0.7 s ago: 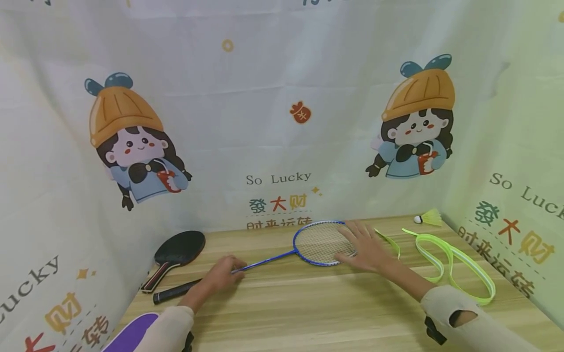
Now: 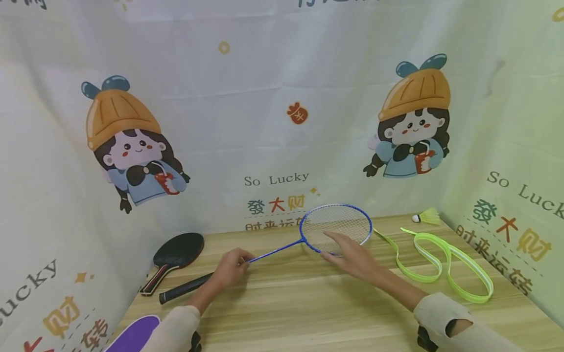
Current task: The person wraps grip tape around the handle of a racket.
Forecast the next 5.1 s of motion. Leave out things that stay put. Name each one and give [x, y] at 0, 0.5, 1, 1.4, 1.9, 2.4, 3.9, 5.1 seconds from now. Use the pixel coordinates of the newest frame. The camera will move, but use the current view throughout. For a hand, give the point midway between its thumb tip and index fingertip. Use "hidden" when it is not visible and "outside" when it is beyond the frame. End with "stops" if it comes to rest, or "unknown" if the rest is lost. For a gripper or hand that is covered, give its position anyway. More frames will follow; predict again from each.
blue badminton racket: [288, 245] [300, 228] [314, 208] [311, 180] [294, 163] [278, 163] [251, 166] [251, 168]
left hand: [247, 256] [262, 244] [278, 234] [283, 223] [281, 223] [276, 221] [264, 214] [265, 214]
right hand: [313, 238] [300, 232] [291, 215] [291, 192] [282, 176] [275, 181] [355, 214] [356, 230]

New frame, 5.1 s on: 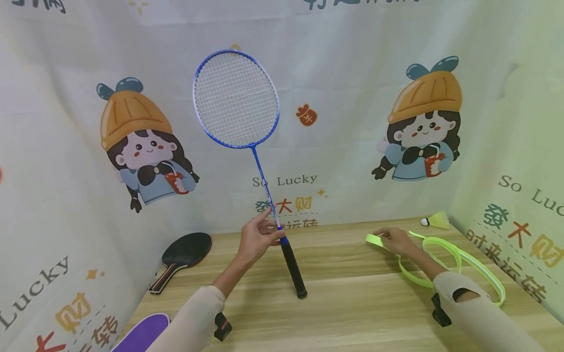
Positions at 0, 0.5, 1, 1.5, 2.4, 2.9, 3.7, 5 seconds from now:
blue badminton racket: [260, 169] [262, 169] [266, 167] [266, 167] [264, 168] [262, 168] [272, 166] [259, 171]
neon yellow-green grip tape: [453, 252] [454, 253] [453, 251] [443, 250] [417, 252] stops
left hand: [273, 215] [274, 215] [276, 215] [277, 215] [276, 215] [275, 215] [279, 238] [281, 233]
right hand: [364, 232] [346, 232] [328, 231] [309, 235] [282, 237] [279, 236] [283, 238] [279, 241]

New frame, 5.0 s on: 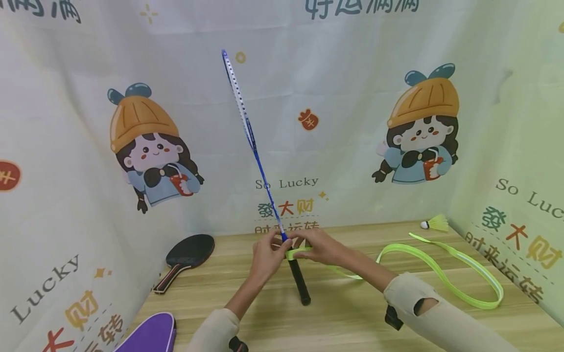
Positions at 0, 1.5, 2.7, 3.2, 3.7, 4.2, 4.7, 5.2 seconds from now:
blue badminton racket: [263, 173] [253, 179] [249, 182] [253, 180] [241, 185] stops
neon yellow-green grip tape: [414, 251] [412, 255] [409, 263] [407, 263] stops
left hand: [284, 233] [278, 235] [273, 235] [270, 235] [266, 233] [261, 231] stops
right hand: [282, 242] [282, 250] [281, 251] [275, 253] stops

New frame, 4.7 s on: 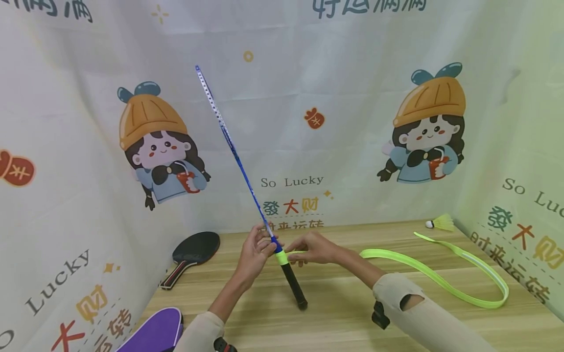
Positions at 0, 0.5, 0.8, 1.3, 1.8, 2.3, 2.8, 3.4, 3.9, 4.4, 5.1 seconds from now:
blue badminton racket: [247, 182] [246, 181] [246, 182] [241, 187] stops
neon yellow-green grip tape: [409, 261] [408, 261] [408, 261] [409, 264] [407, 265] [407, 266] [406, 271] stops

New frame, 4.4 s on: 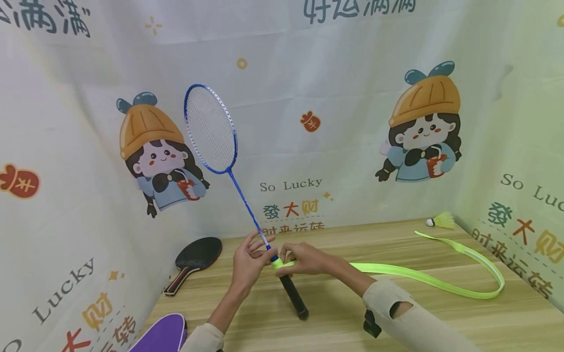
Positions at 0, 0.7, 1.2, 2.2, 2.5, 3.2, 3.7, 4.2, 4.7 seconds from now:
blue badminton racket: [240, 191] [237, 193] [236, 191] [230, 200] [227, 200] stops

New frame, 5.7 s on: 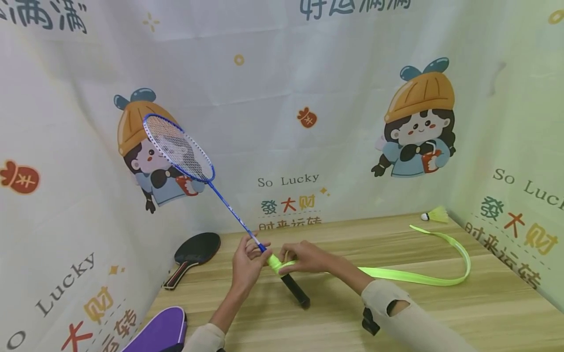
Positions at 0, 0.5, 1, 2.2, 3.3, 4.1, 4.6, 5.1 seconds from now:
blue badminton racket: [225, 200] [225, 196] [227, 194] [226, 192] [225, 191] [223, 192] [227, 189] [229, 187]
neon yellow-green grip tape: [386, 274] [386, 272] [383, 273] [380, 272] [378, 267] [372, 268] stops

